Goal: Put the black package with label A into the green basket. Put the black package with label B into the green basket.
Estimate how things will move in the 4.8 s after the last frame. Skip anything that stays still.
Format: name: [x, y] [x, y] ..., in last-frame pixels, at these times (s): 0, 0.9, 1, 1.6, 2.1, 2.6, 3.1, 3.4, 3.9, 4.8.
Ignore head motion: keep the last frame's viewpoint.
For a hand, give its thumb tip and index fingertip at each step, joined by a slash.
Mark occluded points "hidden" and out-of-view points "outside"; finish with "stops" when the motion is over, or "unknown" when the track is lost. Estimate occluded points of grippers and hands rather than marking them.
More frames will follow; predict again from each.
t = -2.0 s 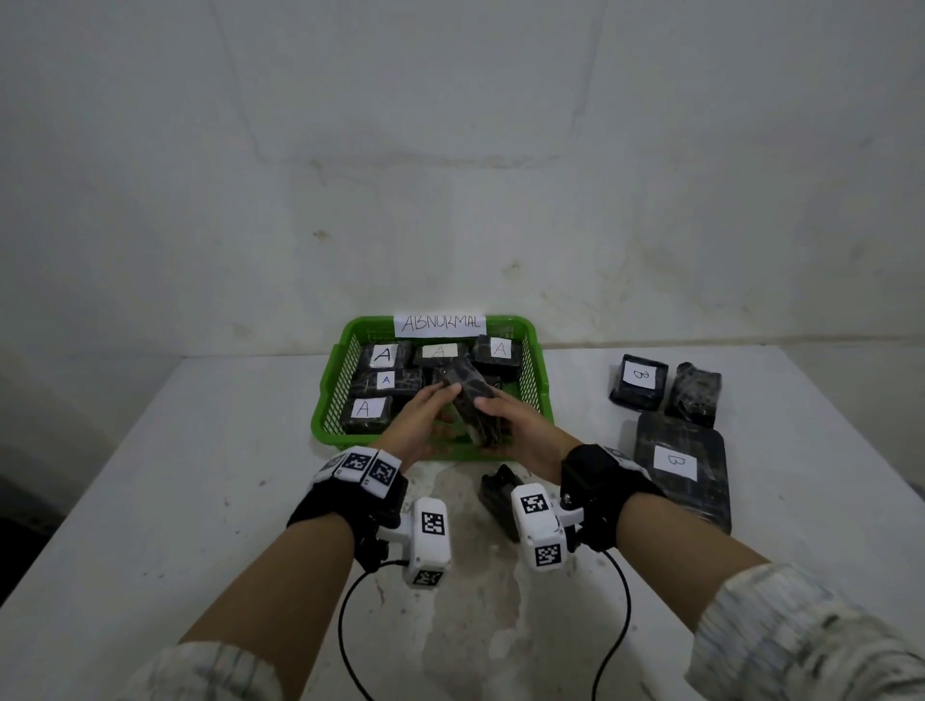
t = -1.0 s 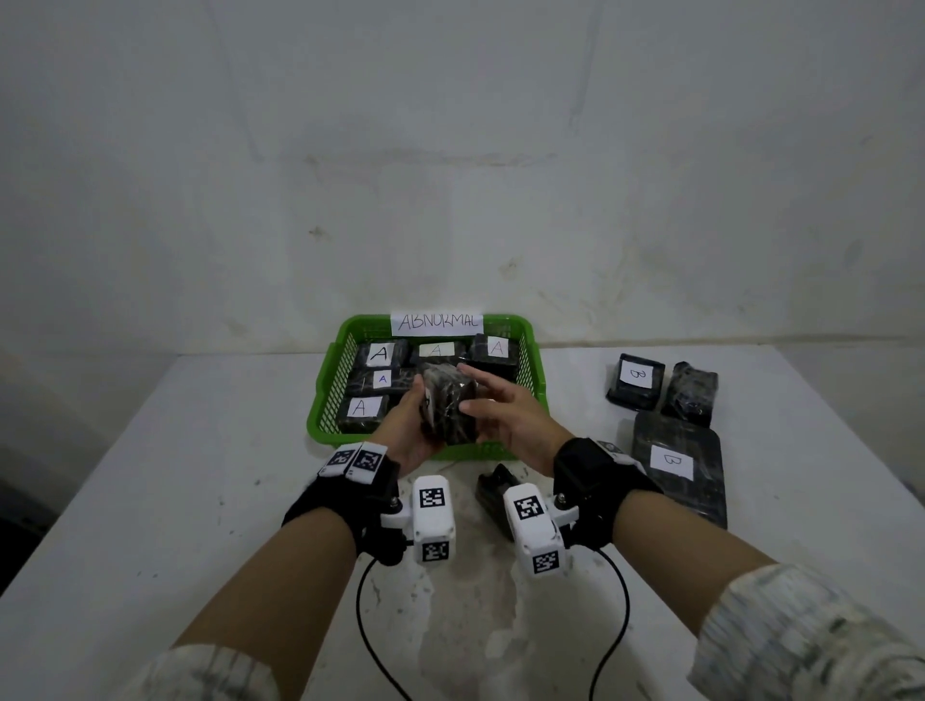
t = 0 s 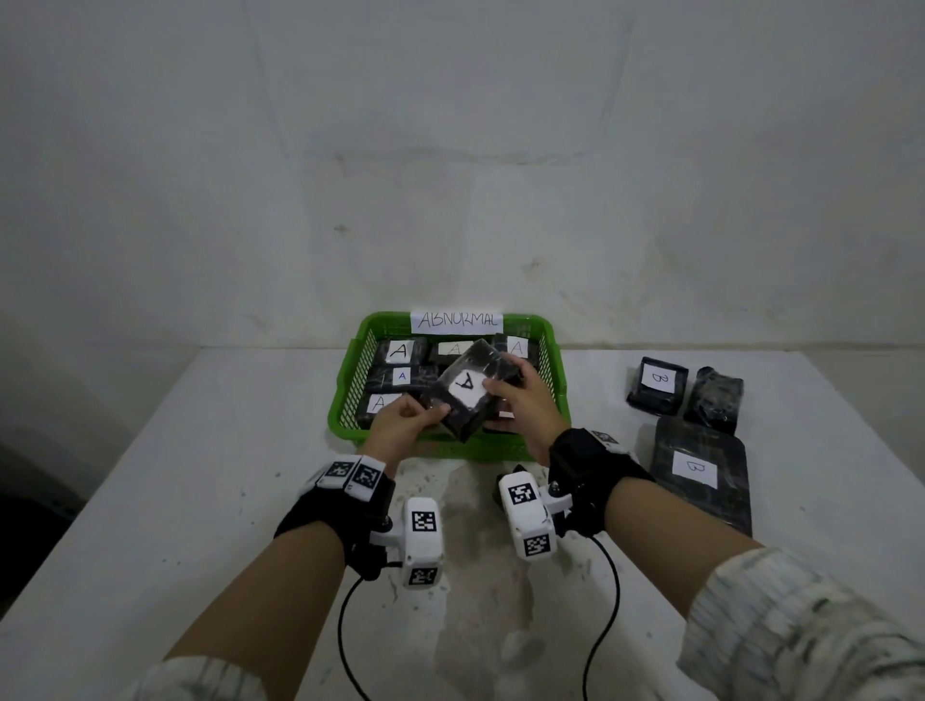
black package labeled A: [470, 387] [448, 402] [449, 405] [443, 423] [446, 420] [427, 417] stops
black package labeled B: [715, 400] [715, 400] [715, 400] [715, 400] [715, 400] [715, 400] [722, 383] [713, 366] [606, 376] [525, 409]
left hand: [442, 409]/[423, 418] [431, 404]/[403, 389] [427, 412]/[404, 390] [444, 434]/[423, 421] [444, 430]/[434, 422] [577, 408]/[553, 388] [598, 430]/[555, 376] [600, 430]/[556, 375] [567, 360]/[543, 353] [519, 368]/[505, 349]
right hand: [484, 382]/[495, 359] [476, 403]/[489, 395] [473, 411]/[486, 397] [465, 427]/[472, 428] [474, 411]/[474, 397] [610, 392]/[630, 363] [674, 406]/[691, 367] [680, 379]/[692, 356] [635, 357]/[611, 360] [534, 366]/[510, 374]

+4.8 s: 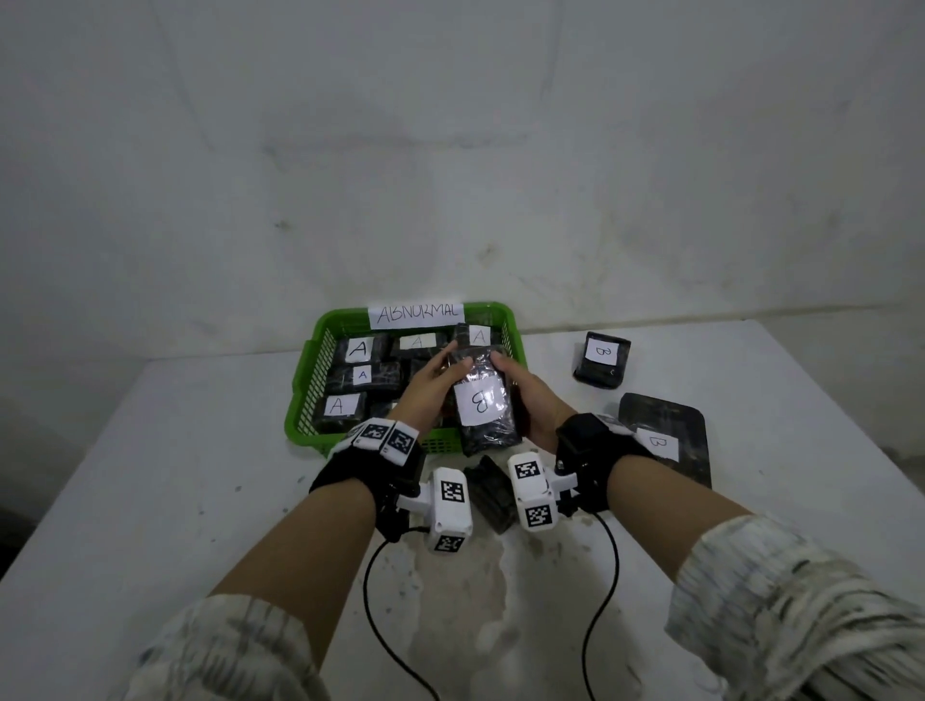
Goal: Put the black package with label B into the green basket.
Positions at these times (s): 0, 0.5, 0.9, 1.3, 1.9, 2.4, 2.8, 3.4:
black package labeled B: [484, 400] [487, 387] [498, 378] [500, 374] [490, 379] [488, 383] [490, 395] [490, 381]
left hand: [475, 360]/[462, 341] [474, 365]/[472, 352] [490, 374]/[490, 356] [490, 386]/[489, 358] [455, 376]/[481, 380] [488, 383]/[486, 381] [489, 368]/[484, 362] [484, 380]/[478, 362]
right hand: [491, 356]/[468, 366] [484, 377]/[472, 376] [500, 373]/[487, 368] [494, 386]/[496, 352] [517, 367]/[506, 335] [497, 345]/[496, 342] [491, 368]/[497, 337] [486, 373]/[509, 335]

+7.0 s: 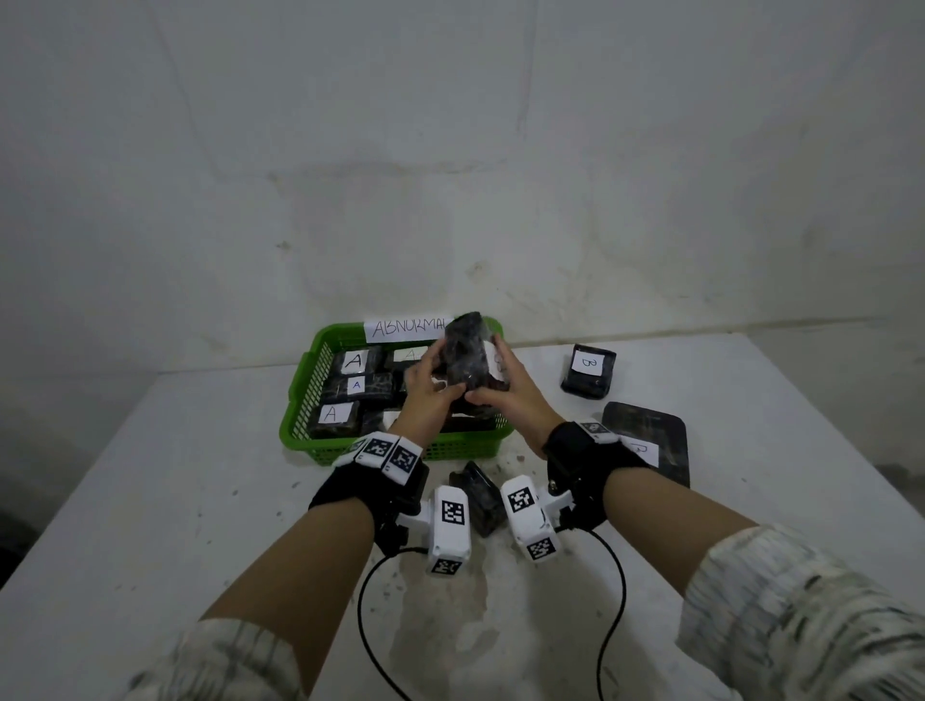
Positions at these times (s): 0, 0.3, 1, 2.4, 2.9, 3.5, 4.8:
black package labeled B: [471, 360] [458, 383] [470, 391] [476, 376] [477, 374] [475, 374] [486, 379]
left hand: [469, 381]/[454, 336] [469, 350]/[433, 351] [463, 360]/[444, 356] [468, 372]/[457, 346] [465, 381]/[460, 348] [467, 367]/[467, 342] [474, 391]/[456, 364]

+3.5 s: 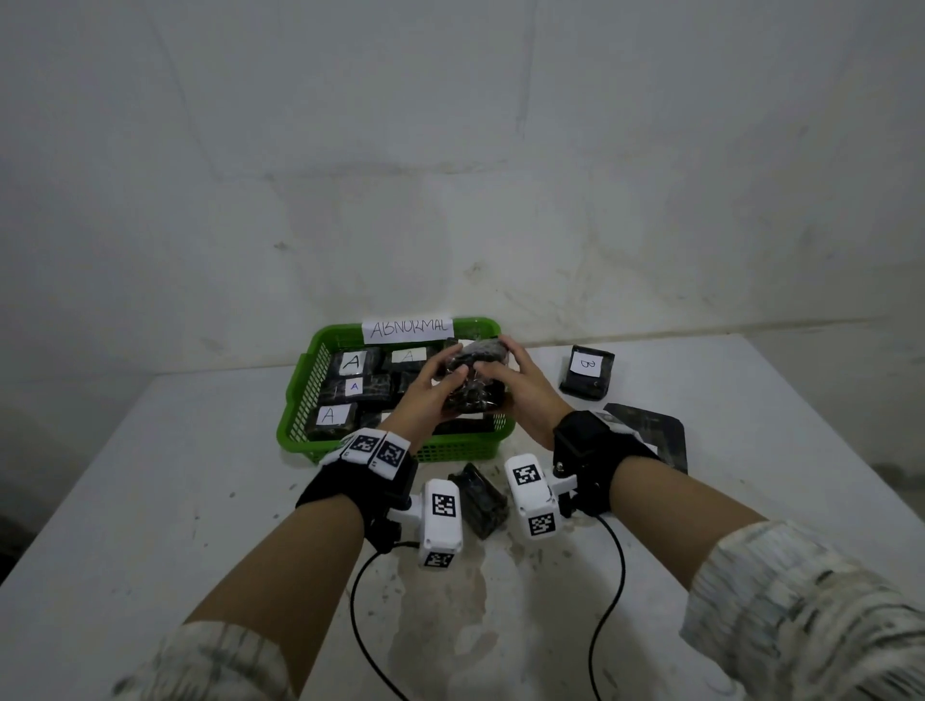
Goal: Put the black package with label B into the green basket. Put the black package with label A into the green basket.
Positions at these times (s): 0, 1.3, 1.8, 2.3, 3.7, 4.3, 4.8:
black package labeled B: [474, 376] [485, 381] [470, 381] [466, 380] [415, 434] [380, 504] [372, 497]
left hand: [466, 368]/[466, 344] [473, 392]/[455, 365] [434, 352]/[429, 351] [455, 371]/[436, 355] [374, 428]/[381, 429] [375, 512]/[375, 528] [359, 499]/[341, 514]
right hand: [474, 366]/[491, 336] [514, 341]/[503, 399] [476, 351]/[458, 369] [479, 365]/[469, 385] [431, 452]/[444, 415] [412, 493]/[395, 465] [380, 531]/[380, 496]

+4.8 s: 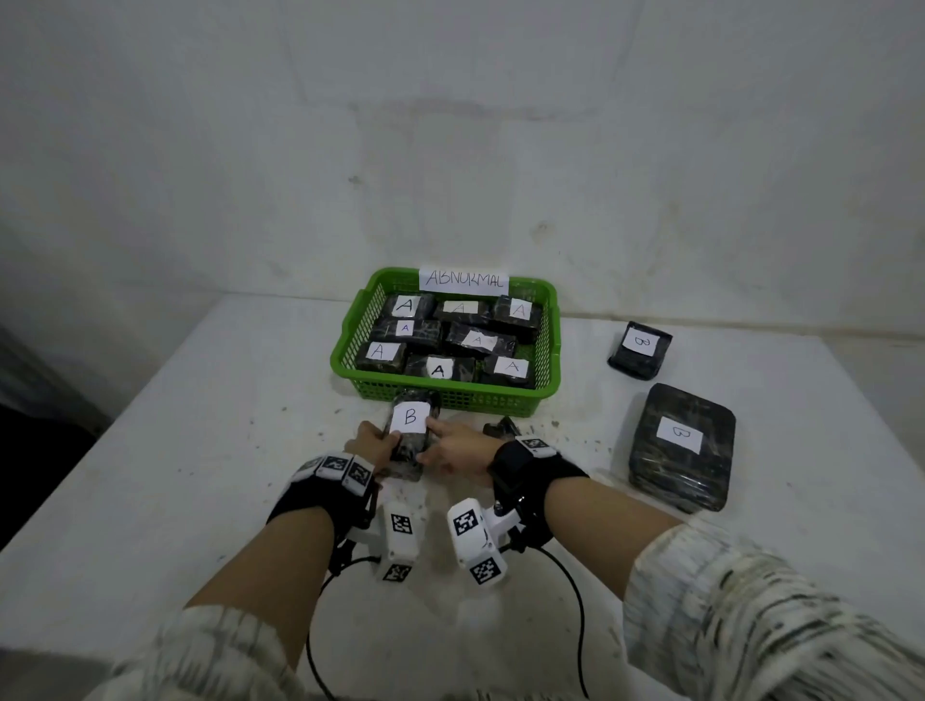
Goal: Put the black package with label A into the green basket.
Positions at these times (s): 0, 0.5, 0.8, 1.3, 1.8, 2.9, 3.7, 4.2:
black package labeled A: [502, 431] [505, 454] [513, 440] [532, 384] [530, 367] [504, 352] [513, 346] [515, 349]
left hand: [398, 430]/[380, 441] [433, 403]/[429, 411] [470, 393]/[468, 401] [507, 360]/[507, 347] [508, 345]/[510, 330] [476, 321]/[491, 333] [500, 351]/[497, 326] [488, 353]/[499, 334]
right hand: [414, 461]/[418, 431] [480, 465]/[488, 413] [503, 442]/[506, 418] [518, 352]/[503, 373] [520, 344]/[505, 349] [514, 348]/[523, 319] [511, 340]/[511, 323] [533, 319]/[534, 316]

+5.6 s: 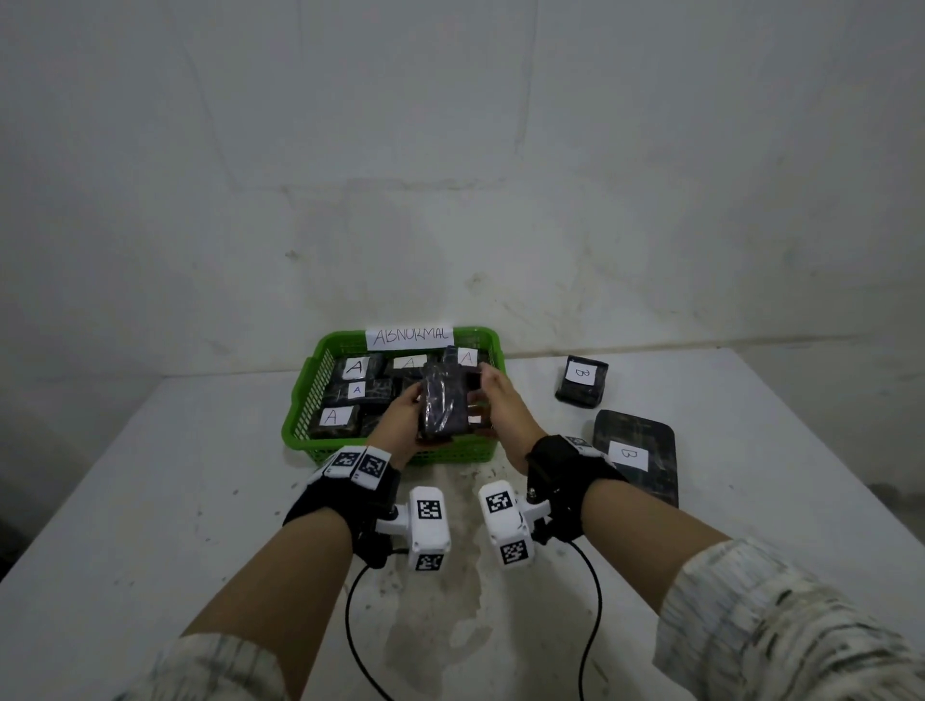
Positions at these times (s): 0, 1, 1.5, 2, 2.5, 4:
black package labeled A: [444, 400] [458, 402] [448, 410] [460, 410] [465, 407] [445, 405]
left hand: [432, 398]/[441, 383] [455, 388]/[440, 374] [437, 395]/[448, 401] [433, 404]/[433, 422] [464, 397]/[464, 383] [437, 394]/[430, 395]
right hand: [482, 369]/[470, 369] [457, 393]/[467, 367] [455, 397]/[446, 399] [465, 401]/[477, 388] [485, 400]/[470, 419] [458, 418]/[468, 410]

